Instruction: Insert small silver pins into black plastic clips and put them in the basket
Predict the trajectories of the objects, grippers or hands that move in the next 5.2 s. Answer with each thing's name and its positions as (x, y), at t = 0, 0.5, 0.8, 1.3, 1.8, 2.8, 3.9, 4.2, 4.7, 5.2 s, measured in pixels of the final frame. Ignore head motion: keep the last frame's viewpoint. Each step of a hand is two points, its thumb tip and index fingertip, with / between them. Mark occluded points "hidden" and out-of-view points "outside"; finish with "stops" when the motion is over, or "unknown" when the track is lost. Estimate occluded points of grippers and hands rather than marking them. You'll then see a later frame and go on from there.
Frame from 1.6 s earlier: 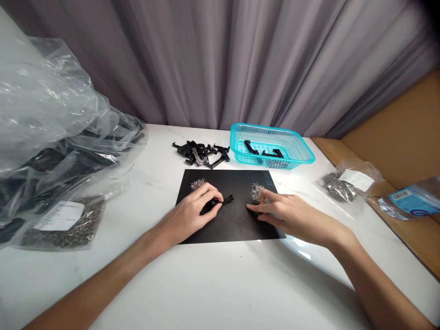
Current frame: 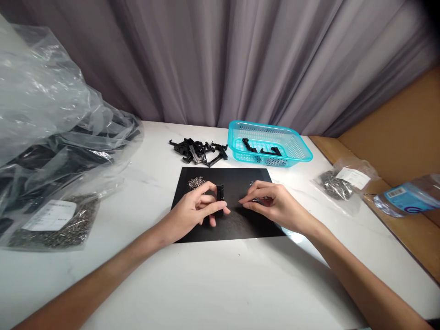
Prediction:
black plastic clip: (220, 194) (220, 199) (224, 205) (228, 210) (230, 215) (231, 216) (228, 211) (227, 210) (228, 214) (229, 217)
thin metal tool with white tip: hidden hidden hidden hidden hidden hidden hidden (255, 202) (240, 196) (238, 201)
left hand: (226, 203)/(219, 198) (228, 204)/(227, 198) (231, 224)/(227, 193) (234, 232)/(231, 193) (235, 234)/(233, 195) (235, 236)/(234, 197) (235, 235)/(232, 196) (233, 233)/(232, 197) (234, 235)/(235, 202) (236, 238)/(238, 204)
right hand: (245, 204)/(239, 206) (247, 207)/(242, 209) (246, 201)/(244, 203) (239, 199)/(240, 199) (235, 201)/(233, 201) (236, 203)/(234, 203) (241, 203)/(227, 196) (266, 179)/(244, 189) (242, 193)/(240, 197) (240, 199)/(236, 203)

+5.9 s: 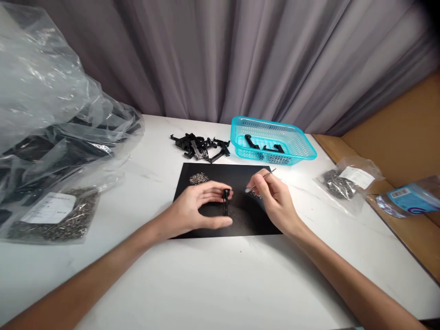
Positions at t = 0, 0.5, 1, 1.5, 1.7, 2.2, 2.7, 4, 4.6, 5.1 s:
black plastic clip: (225, 202) (185, 160) (213, 189) (217, 194) (215, 193) (218, 196) (219, 193) (221, 197) (222, 203) (220, 202)
thin metal tool with white tip: (260, 181) (250, 191) (239, 203) (228, 214) (230, 216) (234, 209) (237, 203) (235, 208) (236, 210) (236, 203)
left hand: (231, 223)/(233, 191) (195, 165)/(187, 153) (214, 206)/(216, 174) (212, 206)/(223, 178) (212, 203)/(221, 177) (215, 207)/(225, 180) (218, 208)/(224, 177) (218, 210)/(224, 182) (219, 213)/(227, 188) (221, 219)/(223, 187)
right hand: (255, 178)/(249, 190) (208, 205)/(202, 191) (223, 203)/(219, 205) (224, 210)/(217, 209) (226, 210)/(215, 209) (225, 212)/(219, 214) (225, 205)/(222, 209) (225, 215)/(223, 216) (223, 220)/(225, 219) (230, 201)/(229, 210)

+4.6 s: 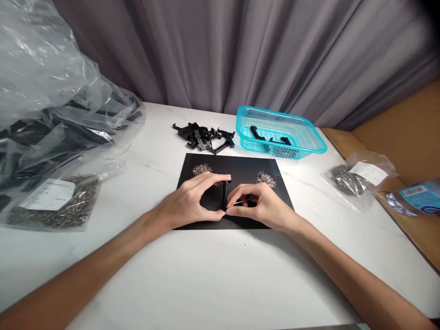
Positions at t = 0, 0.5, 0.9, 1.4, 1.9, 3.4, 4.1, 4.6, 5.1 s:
black plastic clip: (225, 195) (223, 194) (222, 191) (223, 193) (221, 194) (270, 136) stops
black plastic clip: hidden hidden hidden hidden hidden hidden (189, 149) (187, 151) (199, 160)
thin metal tool with white tip: (241, 203) (241, 195) (238, 195) (234, 202) (233, 204) hidden (215, 187) (215, 195) (217, 209)
left hand: (222, 205)/(231, 179) (225, 211)/(227, 179) (225, 210)/(224, 177) (223, 207)/(225, 178) (220, 207)/(223, 180) (195, 163)/(197, 167) (198, 154)/(200, 152) (195, 154)/(199, 152) (207, 166)/(202, 148)
right hand: (227, 212)/(229, 211) (234, 193)/(233, 202) (241, 186)/(238, 199) (235, 197)/(230, 203) (231, 200)/(227, 208) (221, 151)/(208, 150) (211, 174)/(205, 173) (211, 187)/(209, 186) (211, 207)/(204, 186)

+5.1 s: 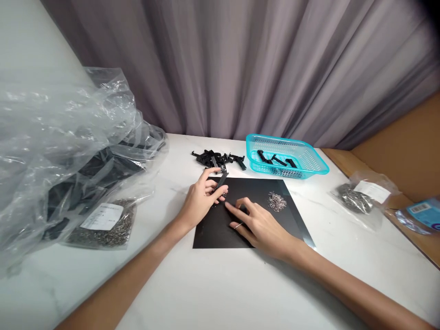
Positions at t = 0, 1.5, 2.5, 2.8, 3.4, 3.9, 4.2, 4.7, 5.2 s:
black plastic clip: (221, 181) (242, 204) (242, 206) (244, 206) (244, 202) (243, 199) (246, 203) stops
thin metal tool with white tip: (239, 225) hidden (258, 207) hidden hidden hidden hidden (261, 211) (260, 212)
left hand: (229, 186)/(223, 171) (249, 212)/(251, 195) (251, 222)/(245, 189) (249, 220)/(249, 190) (248, 217)/(250, 186) (250, 216)/(249, 183) (249, 217)/(250, 185) (246, 214)/(251, 186) (243, 212)/(250, 187)
right hand: (233, 223)/(225, 203) (252, 203)/(252, 204) (253, 208)/(250, 210) (251, 212)/(250, 216) (254, 209)/(252, 210) (256, 208)/(254, 213) (255, 209)/(253, 212) (248, 214)/(249, 218) (250, 216)/(247, 220)

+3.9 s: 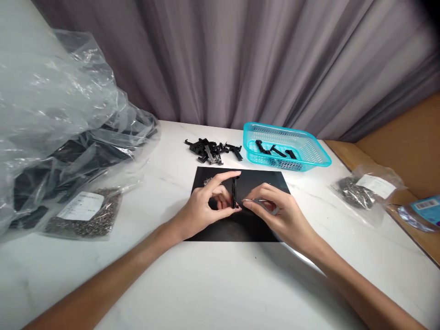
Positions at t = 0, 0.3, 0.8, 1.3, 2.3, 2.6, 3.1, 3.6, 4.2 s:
black plastic clip: (234, 192) (237, 197) (235, 196) (235, 196) (233, 196) (234, 197) (236, 201) (238, 205) (229, 194)
thin metal tool with white tip: hidden hidden (252, 206) (251, 207) hidden hidden hidden (252, 209) (246, 254)
left hand: (240, 211)/(240, 175) (239, 211)/(242, 177) (236, 208)/(242, 179) (234, 206)/(241, 180) (238, 210)/(238, 180) (239, 209)/(239, 180) (238, 213)/(242, 188) (241, 218)/(244, 190) (237, 209)/(234, 182)
right hand: (247, 202)/(245, 208) (246, 203)/(244, 206) (238, 208)/(239, 213) (240, 211)/(237, 215) (245, 201)/(242, 207) (244, 206)/(241, 211) (245, 214)/(241, 219) (239, 216)/(243, 215) (245, 285)/(239, 268)

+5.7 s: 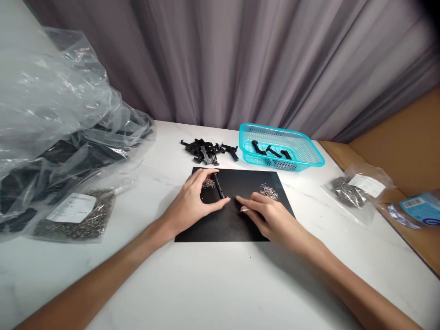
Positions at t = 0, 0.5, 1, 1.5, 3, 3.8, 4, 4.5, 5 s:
black plastic clip: (218, 186) (223, 193) (226, 197) (229, 200) (230, 205) (230, 205) (229, 205) (230, 207) (230, 201)
left hand: (226, 197)/(221, 174) (230, 205)/(228, 178) (229, 210)/(235, 181) (230, 211)/(236, 185) (229, 214)/(239, 192) (229, 216)/(237, 192) (228, 216)/(237, 192) (230, 216)/(239, 194) (235, 216)/(234, 189)
right hand: (247, 208)/(235, 200) (248, 203)/(240, 202) (243, 205)/(239, 206) (235, 208)/(238, 210) (231, 220)/(236, 221) (234, 220)/(233, 221) (232, 220)/(233, 220) (229, 224)/(236, 221) (255, 191)/(242, 204)

